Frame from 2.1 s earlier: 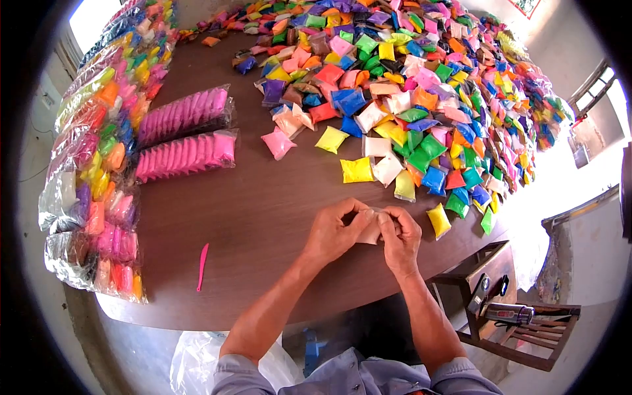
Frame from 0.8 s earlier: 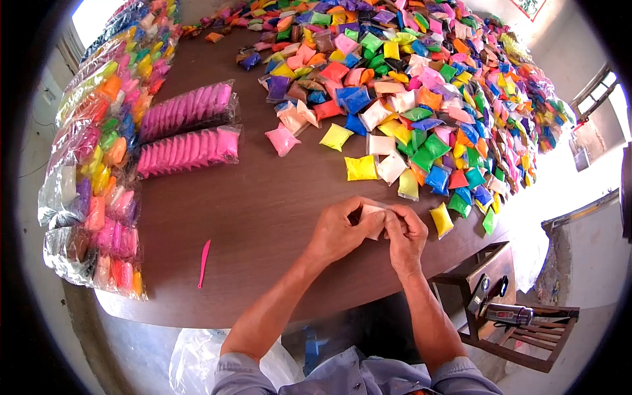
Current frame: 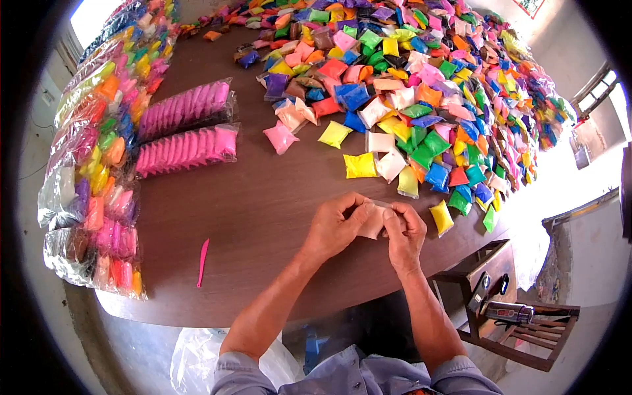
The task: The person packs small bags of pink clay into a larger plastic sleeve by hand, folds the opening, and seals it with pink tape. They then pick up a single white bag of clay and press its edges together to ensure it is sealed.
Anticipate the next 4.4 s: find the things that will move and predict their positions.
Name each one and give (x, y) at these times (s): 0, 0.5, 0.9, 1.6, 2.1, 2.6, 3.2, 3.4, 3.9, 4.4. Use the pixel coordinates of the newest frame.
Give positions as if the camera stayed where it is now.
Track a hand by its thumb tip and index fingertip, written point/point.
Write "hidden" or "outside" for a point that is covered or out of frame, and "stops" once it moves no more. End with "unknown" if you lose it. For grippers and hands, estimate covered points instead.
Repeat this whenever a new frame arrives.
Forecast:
small white clay bag: (373, 221) (376, 215) (375, 209) (383, 201) (383, 199) (382, 199) (378, 207) (379, 209) (370, 216) (372, 222)
left hand: (368, 208)/(367, 206) (377, 217)/(369, 217) (378, 215)/(372, 209) (380, 219)/(372, 213) (375, 215)/(372, 207) (374, 215)/(369, 207) (374, 213)/(370, 207) (375, 214)/(372, 209) (365, 210)/(366, 209) (363, 210)/(363, 209)

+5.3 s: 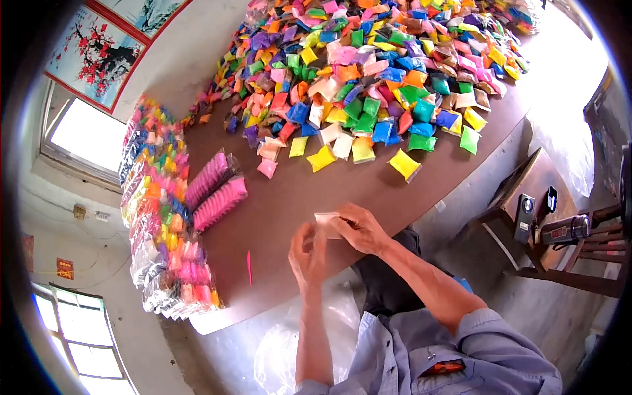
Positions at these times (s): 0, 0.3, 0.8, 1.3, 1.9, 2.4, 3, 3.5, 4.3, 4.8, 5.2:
small white clay bag: (328, 224) (327, 231) (326, 239) (328, 242) (328, 241) (328, 240) (324, 239) (317, 229) (319, 221) stops
left hand: (321, 232)/(313, 223) (326, 234)/(325, 234) (320, 237)/(321, 233) (315, 236)/(318, 233) (318, 235)/(320, 233) (312, 236)/(315, 233) (314, 235)/(316, 233) (314, 233)/(320, 234) (322, 235)/(323, 228) stops
right hand: (334, 220)/(330, 213) (333, 222)/(330, 217) (332, 227)/(331, 224) (331, 231)/(332, 228) (332, 231)/(332, 227) (331, 227)/(332, 224) (328, 234)/(329, 230) (328, 229)/(329, 222) stops

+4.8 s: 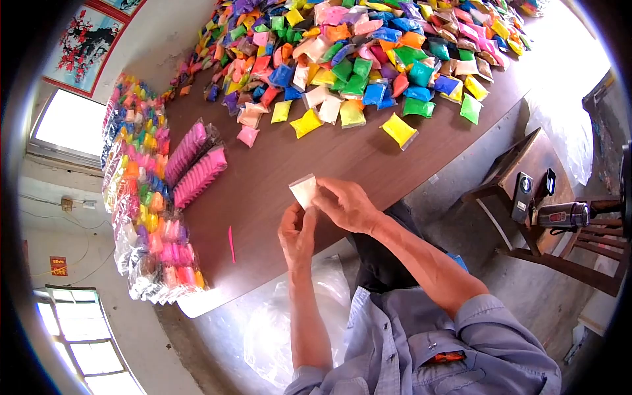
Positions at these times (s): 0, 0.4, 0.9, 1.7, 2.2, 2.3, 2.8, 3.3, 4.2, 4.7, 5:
small white clay bag: (304, 191) (302, 192) (306, 195) (310, 206) (311, 209) (311, 209) (309, 205) (307, 200) (307, 208) (305, 210) (306, 204)
pink plastic clay knife: (232, 244) (232, 244) (232, 244) (232, 244) (232, 244) (232, 244) (232, 244) (232, 244) (232, 244) (227, 238) (239, 231)
left hand: (308, 208)/(306, 200) (309, 208)/(305, 200) (306, 209)/(304, 202) (304, 208)/(304, 202) (310, 208)/(308, 204) (311, 209)/(309, 204) (309, 210)/(307, 203) (309, 210)/(307, 203) (247, 237)/(240, 234) (226, 247)/(226, 245) (238, 239)/(239, 238)
right hand: (315, 198)/(318, 191) (313, 200)/(318, 193) (314, 199)/(322, 197) (315, 201)/(316, 196) (316, 201)/(316, 199) (316, 201)/(316, 199) (313, 200)/(314, 194) (313, 200)/(313, 191) (315, 203)/(315, 197) (311, 206)/(308, 191) (318, 218)/(314, 209)

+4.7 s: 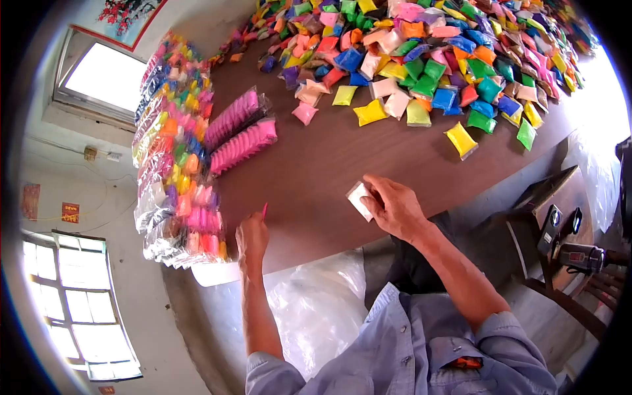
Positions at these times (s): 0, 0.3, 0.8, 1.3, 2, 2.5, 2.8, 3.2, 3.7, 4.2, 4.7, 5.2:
pink plastic clay knife: (264, 213) (280, 209) (342, 195) (361, 183) (344, 194) (344, 195) (362, 191) (373, 191) (374, 188) (363, 197) (367, 200) (364, 207)
left hand: (261, 222)/(261, 220) (278, 217)/(278, 215) (337, 205)/(335, 203) (352, 189)/(350, 188) (339, 204)/(337, 203) (339, 205)/(338, 203) (352, 198)/(350, 196) (361, 198)/(359, 196) (362, 196)/(359, 193) (352, 207)/(350, 204) (357, 211)/(355, 211) (354, 217)/(352, 215)
right hand: (368, 198)/(367, 182) (372, 210)/(372, 201) (371, 214)/(369, 206) (372, 213)/(371, 206) (371, 212)/(373, 208) (373, 212)/(373, 208) (372, 212)/(373, 208) (373, 212)/(374, 207) (372, 212)/(375, 208) (372, 209)/(373, 204) (376, 208)/(375, 206) (377, 207)/(375, 203)

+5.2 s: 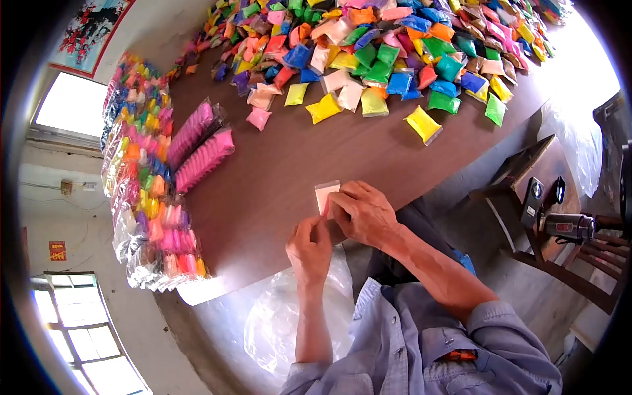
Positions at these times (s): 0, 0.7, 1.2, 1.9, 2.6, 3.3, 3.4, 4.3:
small white clay bag: (327, 197) (323, 201) (320, 201) (316, 203) (315, 201) (318, 201) stops
pink plastic clay knife: (326, 208) (302, 215) (293, 217) (295, 216) (313, 203) (296, 209) (307, 208) (299, 197)
left hand: (318, 220)/(316, 218) (303, 226)/(302, 227) (296, 228)/(295, 228) (295, 225)/(293, 227) (308, 215)/(308, 216) (294, 222)/(293, 223) (304, 222)/(302, 222) (295, 206)/(295, 206)
right hand: (340, 207)/(336, 204) (336, 207)/(333, 198) (335, 204)/(334, 200) (335, 203)/(331, 191) (335, 209)/(331, 194) (336, 210)/(332, 204) (338, 218)/(329, 212) (342, 223)/(331, 216)

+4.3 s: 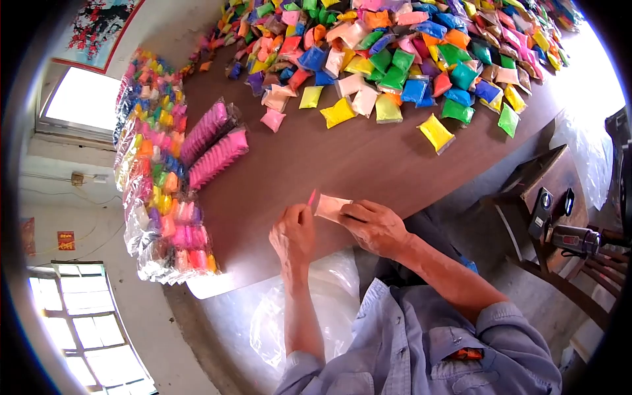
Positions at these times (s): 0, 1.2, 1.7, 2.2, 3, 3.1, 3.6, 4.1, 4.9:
small white clay bag: (332, 208) (306, 198) (280, 195) (265, 200) (274, 196) stops
pink plastic clay knife: (311, 200) (223, 226) (217, 224) (220, 220) (238, 220) (239, 220) (248, 225) (251, 224) (252, 244)
small cream clay bag: (507, 76) (507, 76) (507, 76) (507, 76) (507, 76) (507, 76) (507, 76) (527, 78) (370, 179)
left hand: (307, 210)/(307, 209) (241, 228)/(241, 230) (240, 228)/(240, 230) (241, 227)/(240, 228) (241, 227)/(241, 228) (242, 226)/(241, 228) (250, 229)/(243, 219) (274, 218)/(271, 215) (368, 181)/(369, 183)
right hand: (352, 228)/(342, 221) (297, 183)/(293, 181) (270, 191)/(267, 184) (271, 212)/(261, 204) (375, 187)/(370, 173) (424, 172)/(422, 160) (521, 87)/(526, 89) (531, 84)/(534, 83) (383, 180)/(381, 177)

